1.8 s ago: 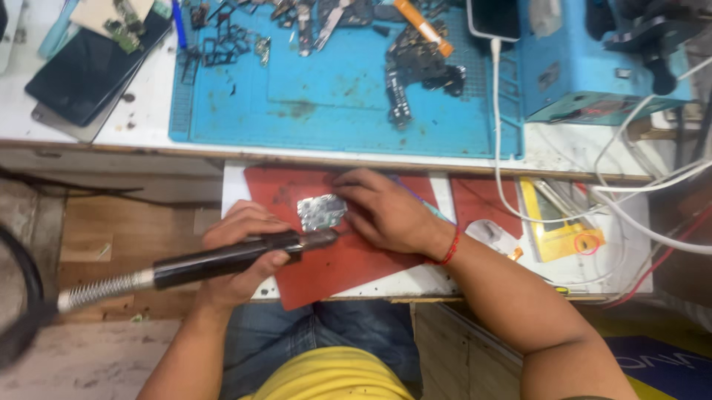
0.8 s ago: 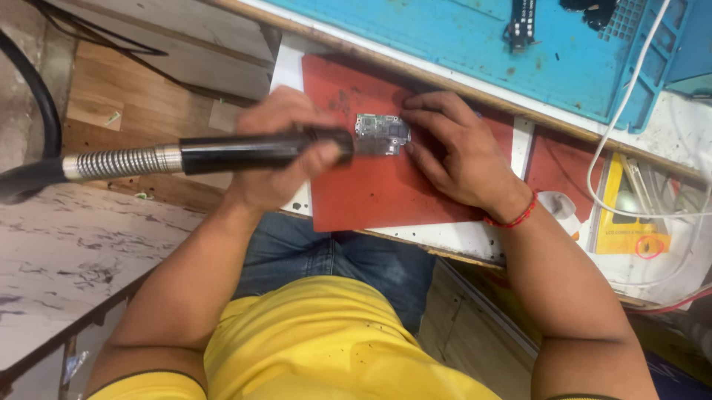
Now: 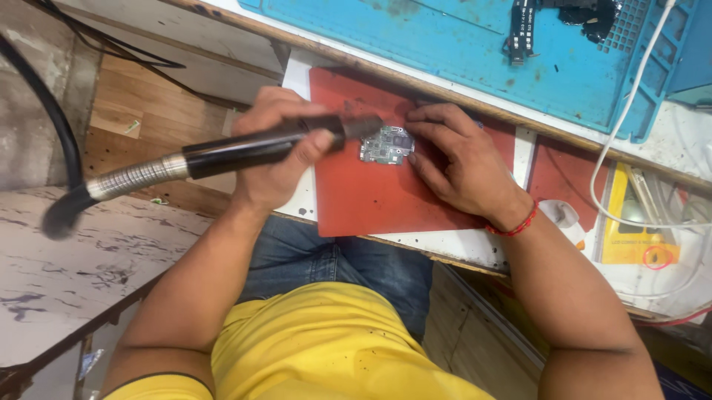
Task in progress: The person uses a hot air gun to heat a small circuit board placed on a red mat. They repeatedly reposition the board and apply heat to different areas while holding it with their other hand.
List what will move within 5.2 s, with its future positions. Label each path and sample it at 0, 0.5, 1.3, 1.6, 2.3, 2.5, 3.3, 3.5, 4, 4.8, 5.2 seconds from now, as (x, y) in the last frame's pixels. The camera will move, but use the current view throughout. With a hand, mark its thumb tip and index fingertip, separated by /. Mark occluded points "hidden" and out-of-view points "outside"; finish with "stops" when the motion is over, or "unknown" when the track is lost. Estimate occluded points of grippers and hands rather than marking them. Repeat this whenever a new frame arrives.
black hot air gun: (261, 148) (278, 157) (272, 145) (269, 156) (270, 163) (256, 154) (269, 155) (279, 172) (277, 168) (275, 152) (278, 157)
small circuit board: (387, 146) (390, 142) (390, 142) (391, 148) (392, 145) (401, 139) (397, 140) (397, 136) (389, 132) (394, 148) (391, 150)
left hand: (329, 137)/(322, 122) (347, 166)/(342, 137) (344, 138)/(328, 114) (338, 147)/(332, 123) (342, 174)/(338, 148) (325, 145)/(323, 130) (344, 160)/(334, 131) (355, 183)/(347, 142) (353, 174)/(337, 131) (346, 145)/(333, 119) (351, 149)/(335, 121)
right hand: (416, 159)/(410, 125) (418, 158)/(411, 125) (421, 157)/(412, 126) (420, 156)/(414, 127) (405, 176)/(406, 127) (409, 162)/(412, 120) (415, 165)/(414, 116) (424, 154)/(418, 111) (422, 142)/(418, 113) (422, 156)/(415, 124) (422, 154)/(412, 122)

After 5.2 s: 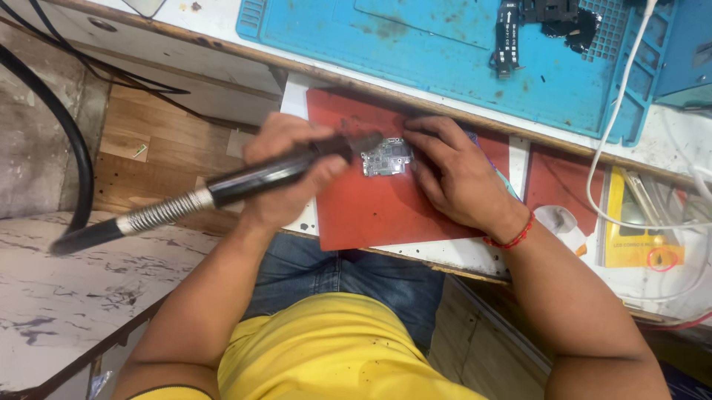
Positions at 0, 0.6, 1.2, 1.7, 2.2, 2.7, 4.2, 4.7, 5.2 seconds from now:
black hot air gun: (276, 171) (285, 191) (274, 172) (287, 180) (296, 182) (283, 184) (272, 176) (274, 178) (277, 184)
small circuit board: (386, 158) (385, 151) (386, 154) (386, 156) (386, 153) (386, 151) (402, 155) (400, 151) (398, 151)
left hand: (345, 160)/(329, 134) (355, 201)/(345, 163) (347, 172)/(335, 144) (355, 179)/(340, 146) (364, 193)/(349, 149) (352, 189)/(341, 157) (334, 187)/(323, 154) stops
right hand: (416, 161)/(404, 130) (416, 159)/(405, 128) (416, 162)/(406, 131) (416, 163)/(405, 131) (416, 163)/(405, 131) (415, 162)/(405, 130) (417, 179)/(422, 148) (418, 170)/(419, 137) (418, 170)/(423, 140)

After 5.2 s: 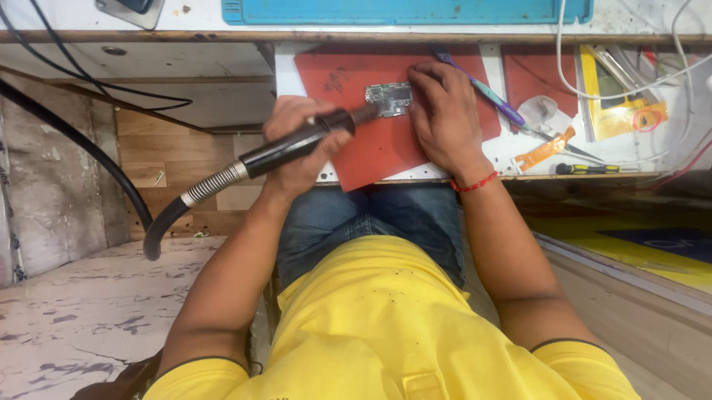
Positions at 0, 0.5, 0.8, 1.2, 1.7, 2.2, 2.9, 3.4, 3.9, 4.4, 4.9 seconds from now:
black hot air gun: (296, 144) (307, 152) (303, 149) (306, 155) outside hidden hidden outside stops
small circuit board: (389, 99) (385, 107) (387, 113) (387, 113) (387, 113) (387, 113) (396, 109) (384, 110) (387, 105) (388, 109) (394, 102)
purple toothbrush: (483, 90) (483, 90) (483, 90) (483, 90) (466, 93) (420, 113) (414, 124) (416, 108) (406, 111) (388, 121) (394, 111)
left hand: (349, 134)/(329, 111) (361, 145)/(339, 113) (356, 143)/(337, 113) (257, 174)/(267, 153) outside unknown
right hand: (412, 107)/(410, 77) (412, 109)/(409, 82) (409, 116)/(410, 80) (363, 145)/(342, 103) (474, 111)/(481, 93) (445, 134)/(427, 106) (432, 143)/(420, 115) (423, 150)/(409, 110) (428, 153)/(407, 108) (433, 146)/(407, 99) (432, 138)/(407, 97)

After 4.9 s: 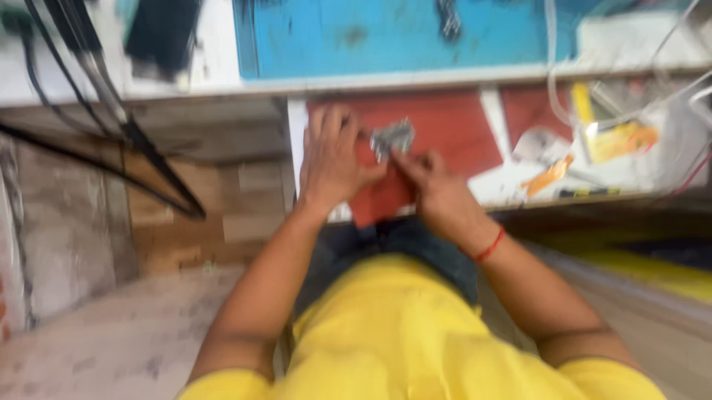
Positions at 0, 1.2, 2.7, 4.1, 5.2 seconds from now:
purple toothbrush: (393, 151) (408, 144) (394, 147) (387, 156) (405, 139)

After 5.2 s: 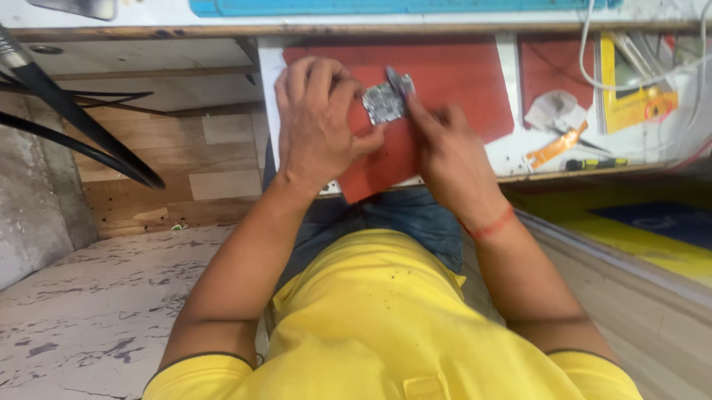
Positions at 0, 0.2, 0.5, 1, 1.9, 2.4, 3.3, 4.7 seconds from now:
small circuit board: (387, 100) (390, 97) (394, 102) (396, 78) (398, 91) (394, 86) (397, 85) (393, 91)
purple toothbrush: (405, 97) (409, 114) (418, 109) (419, 103) (420, 92) (423, 70) (423, 72) (414, 75)
left hand: (379, 126)/(358, 96) (382, 125)/(360, 89) (389, 123)/(366, 83) (387, 111)/(358, 73) (384, 123)/(362, 85) (384, 118)/(360, 81) (385, 115)/(368, 78) (384, 123)/(366, 77)
right hand: (434, 147)/(411, 103) (436, 142)/(413, 98) (449, 134)/(421, 89) (448, 126)/(417, 91) (440, 143)/(416, 93) (442, 131)/(419, 83) (446, 134)/(419, 92) (439, 130)/(409, 90)

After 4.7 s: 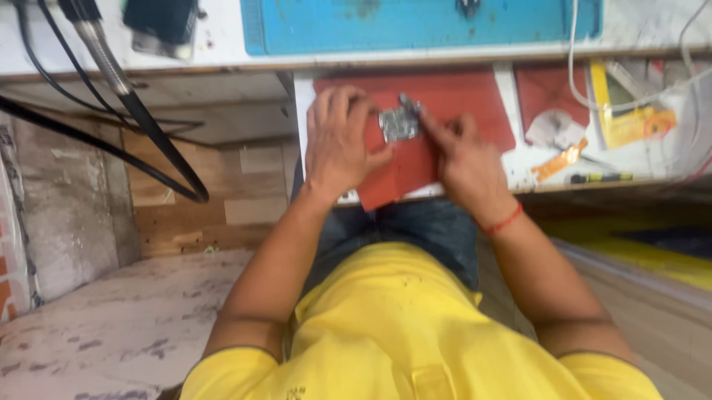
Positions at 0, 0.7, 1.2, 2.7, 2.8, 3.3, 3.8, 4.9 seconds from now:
purple toothbrush: (417, 110) (426, 111) (422, 107) (423, 118) (404, 135) (414, 133) (415, 127) (405, 143)
right hand: (440, 156)/(414, 123) (451, 153)/(427, 123) (447, 154)/(431, 118) (444, 151)/(423, 118) (439, 166)/(405, 132) (444, 162)/(417, 129) (441, 158)/(422, 125) (442, 167)/(413, 134)

